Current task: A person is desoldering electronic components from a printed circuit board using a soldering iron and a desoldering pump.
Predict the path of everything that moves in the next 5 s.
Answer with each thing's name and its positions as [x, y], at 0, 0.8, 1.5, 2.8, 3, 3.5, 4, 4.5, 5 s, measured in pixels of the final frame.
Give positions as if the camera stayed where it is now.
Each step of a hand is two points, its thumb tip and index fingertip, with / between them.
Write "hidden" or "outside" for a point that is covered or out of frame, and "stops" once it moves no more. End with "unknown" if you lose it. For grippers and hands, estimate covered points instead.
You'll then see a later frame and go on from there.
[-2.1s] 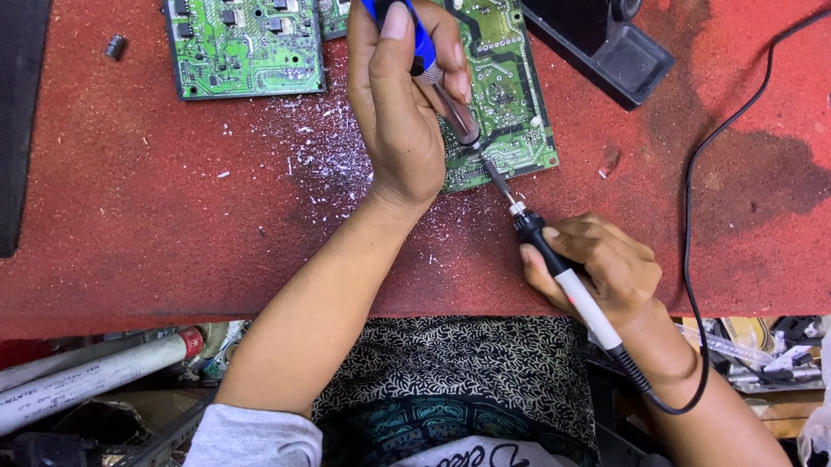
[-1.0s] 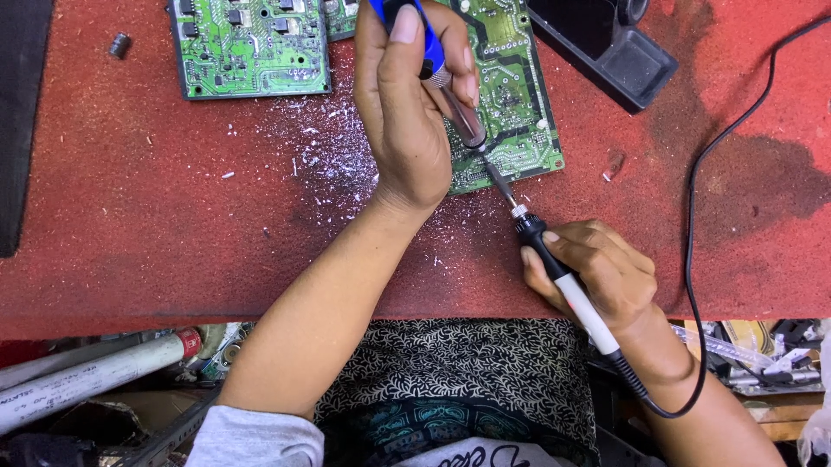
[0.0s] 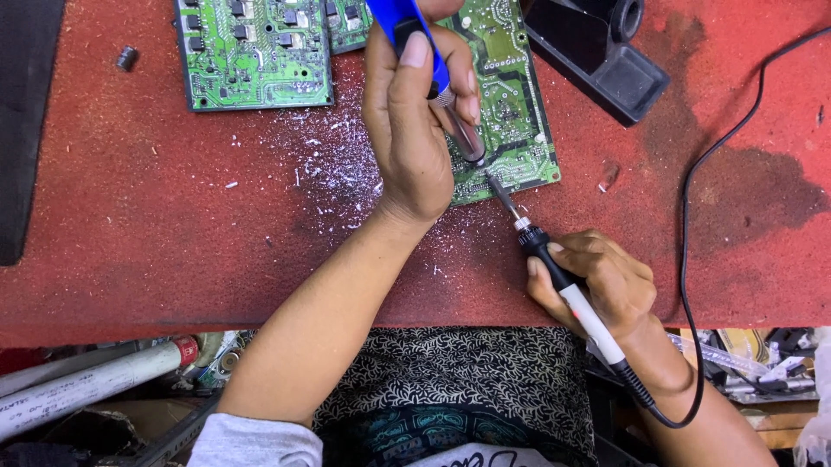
soldering iron with white and black handle: [565, 285] [562, 284] [590, 282] [580, 266] [580, 266] [586, 265] [595, 262] [602, 253] [586, 268]
blue and silver desoldering pump: [436, 88] [440, 89] [469, 84] [380, 29] [393, 56] [400, 73] [419, 76] [427, 63] [432, 63]
left hand: [417, 48]/[452, 14] [421, 48]/[456, 8] [465, 59]/[499, 21] [364, 5]/outside [372, 15]/[389, 10] [378, 25]/[406, 38] [405, 38]/[433, 40] [436, 39]/[442, 38] [442, 42]/[453, 45]
right hand: [530, 260]/[559, 258] [528, 258]/[553, 256] [557, 256]/[586, 254] [544, 245]/[572, 237] [543, 243]/[571, 234] [550, 242]/[577, 238] [561, 237]/[587, 236] [563, 232]/[587, 227] [549, 248]/[576, 242]

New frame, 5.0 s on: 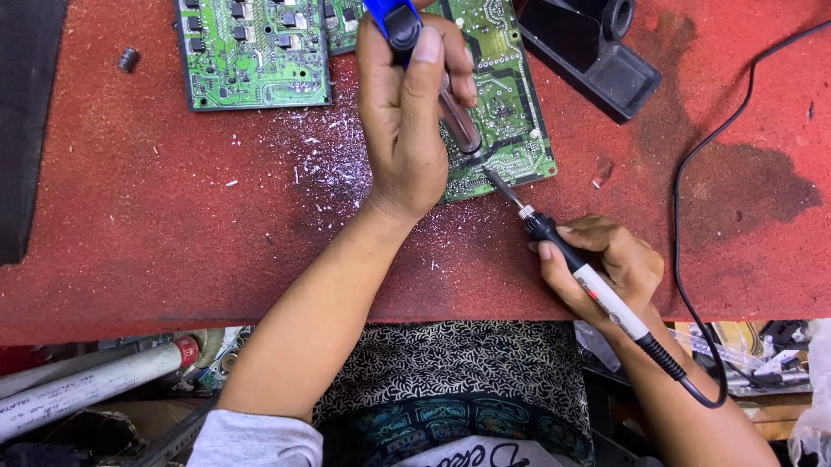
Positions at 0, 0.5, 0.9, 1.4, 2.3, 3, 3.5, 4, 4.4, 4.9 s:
soldering iron with white and black handle: [578, 266] [635, 239] [724, 168] [744, 46] [723, 51] stops
blue and silver desoldering pump: [421, 65] [410, 98] [399, 209] [423, 150] [351, 95] [335, 78] [321, 79] [286, 76] [306, 80] [319, 81]
large green circuit board with brown component side: [479, 104] [479, 104] [495, 97] [536, 73] [492, 4] [486, 13] [491, 29] [459, 52] [475, 50] [489, 51]
left hand: [430, 45]/[441, 47] [471, 96]/[449, 99] [458, 218]/[443, 197] [466, 121]/[455, 120] [406, 50]/[368, 50] [392, 46]/[370, 43] [387, 43]/[366, 42] [351, 40]/[338, 49] [373, 46]/[358, 54] [385, 49]/[370, 50]
right hand: [542, 247]/[568, 241] [602, 214]/[611, 197] [694, 136]/[719, 102] outside/[684, 28] [473, 54]/outside [465, 27]/outside [477, 65]/outside [463, 83]/outside [453, 106]/outside [453, 78]/outside

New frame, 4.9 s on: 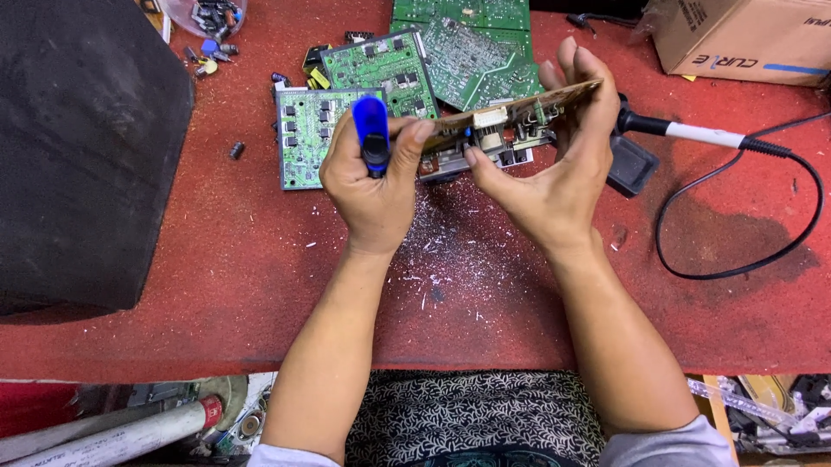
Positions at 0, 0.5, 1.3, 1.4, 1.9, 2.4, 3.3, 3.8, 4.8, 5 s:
blue and silver desoldering pump: [374, 148] [386, 150] [407, 142] [406, 141] [394, 135] [383, 146] [374, 144] [379, 134] [386, 154] [385, 179]
large green circuit board with brown component side: [496, 127] [506, 132] [474, 123] [473, 121] [483, 114] [477, 130] [485, 117] [486, 147] [502, 176] [517, 175]
left hand: [423, 126]/[410, 127] [436, 130]/[421, 128] [479, 133]/[362, 71] [470, 131]/[356, 68] [447, 122]/[364, 49] [417, 121]/[396, 78] [464, 155]/[398, 132] [471, 173]/[427, 132] [461, 145]/[444, 146] [472, 169]/[444, 171]
right hand: [470, 145]/[578, 55] [494, 139]/[570, 60] [522, 124]/[534, 82] [518, 125]/[528, 83] [534, 108]/[600, 49] [470, 150]/[528, 67] [528, 108]/[574, 65] [521, 168]/[534, 142] [512, 203]/[525, 161] [516, 207]/[538, 156]

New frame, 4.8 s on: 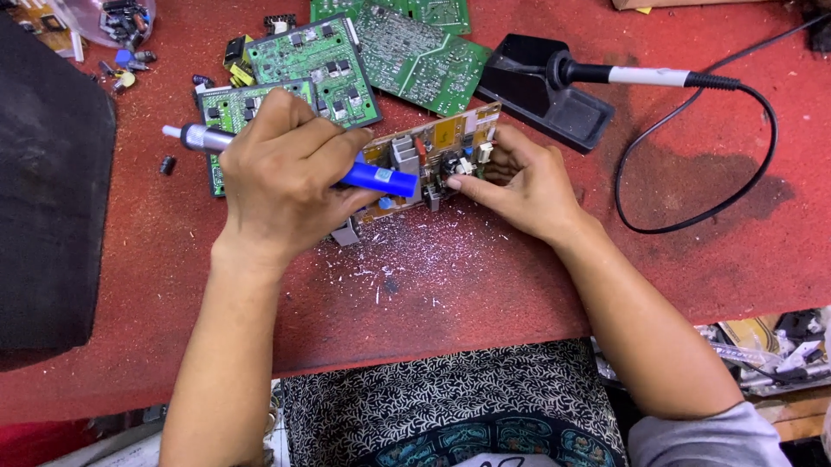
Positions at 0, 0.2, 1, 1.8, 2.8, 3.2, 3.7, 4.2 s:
soldering iron with white and black handle: [612, 74] [612, 74] [612, 74] [606, 84] [575, 159] [564, 158] [558, 163] [557, 170]
blue and silver desoldering pump: [296, 158] [293, 188] [315, 250] [333, 210] [318, 150] [320, 147] [326, 144] [332, 145]
large green circuit board with brown component side: [418, 166] [426, 165] [390, 185] [378, 200] stops
square green circuit board with black chips: [238, 114] [238, 114] [256, 136] [219, 136] stops
square green circuit board with black chips: [316, 71] [316, 71] [310, 91] [273, 86] stops
left hand: [378, 136]/[358, 140] [386, 163]/[361, 168] [369, 229]/[368, 243] [396, 225]/[375, 190] [297, 136]/[331, 119] [294, 131]/[327, 115] [305, 132]/[338, 112] [313, 134]/[345, 112]
right hand: [452, 185]/[461, 139] [455, 190]/[470, 133] [452, 185]/[458, 154] [603, 79]/[628, 65] [571, 136]/[567, 163] [544, 148]/[553, 152] [542, 149]/[545, 159] [537, 156]/[541, 169]

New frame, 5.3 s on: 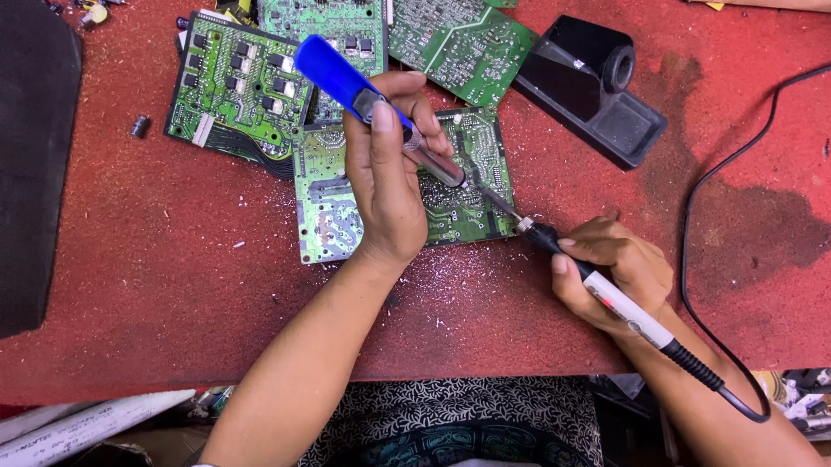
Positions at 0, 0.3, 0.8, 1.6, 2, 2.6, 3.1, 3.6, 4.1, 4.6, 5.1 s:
soldering iron with white and black handle: [588, 276] [584, 278] [581, 276] [602, 253] [618, 227] [624, 214] [612, 235] [607, 242] [640, 219] [666, 217] [689, 212]
blue and silver desoldering pump: [393, 123] [394, 124] [393, 124] [390, 125] [388, 124] [384, 123] [388, 123] [395, 125] [422, 115] [485, 104] [482, 106]
left hand: [386, 113]/[415, 87] [382, 114]/[414, 85] [385, 116]/[413, 85] [381, 117]/[410, 86] [378, 112]/[410, 83] [363, 110]/[399, 77] [370, 112]/[405, 79] [378, 113]/[413, 83] [431, 112]/[453, 79] [504, 113]/[529, 84] [512, 128]/[505, 61]
right hand: [557, 255]/[575, 254] [551, 257]/[569, 256] [547, 257]/[566, 255] [570, 223]/[580, 237] [590, 201]/[599, 218] [595, 188]/[600, 205] [579, 210]/[593, 225] [574, 218]/[589, 234] [610, 188]/[620, 205] [639, 183]/[649, 199] [663, 174]/[669, 194]

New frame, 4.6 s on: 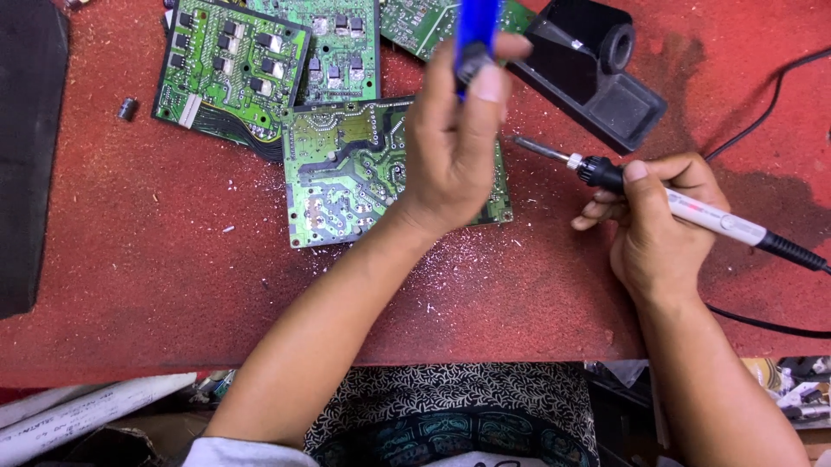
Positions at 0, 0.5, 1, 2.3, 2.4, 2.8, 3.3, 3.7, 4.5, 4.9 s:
soldering iron with white and black handle: [660, 197] [683, 192] [640, 197] [614, 204] [609, 210] [574, 256] [564, 271] [562, 277] [585, 259] [598, 242]
blue and silver desoldering pump: [470, 75] [468, 78] [364, 78] [363, 81] [364, 81] [368, 83] [375, 90] [384, 90] stops
left hand: [489, 83]/[516, 54] [500, 101]/[493, 30] [339, 88]/[403, 73] [330, 60]/[363, 28] [334, 62]/[364, 30] [344, 66]/[369, 36] [358, 79]/[378, 45] [372, 81]/[391, 42] stops
right hand: [633, 162]/[643, 178] [658, 153]/[663, 173] [609, 168]/[619, 183] [580, 175]/[590, 194] [575, 184]/[587, 200] [540, 236]/[559, 237] [532, 254]/[554, 247] [528, 259]/[550, 253] [548, 241]/[562, 231] [565, 222]/[575, 221]

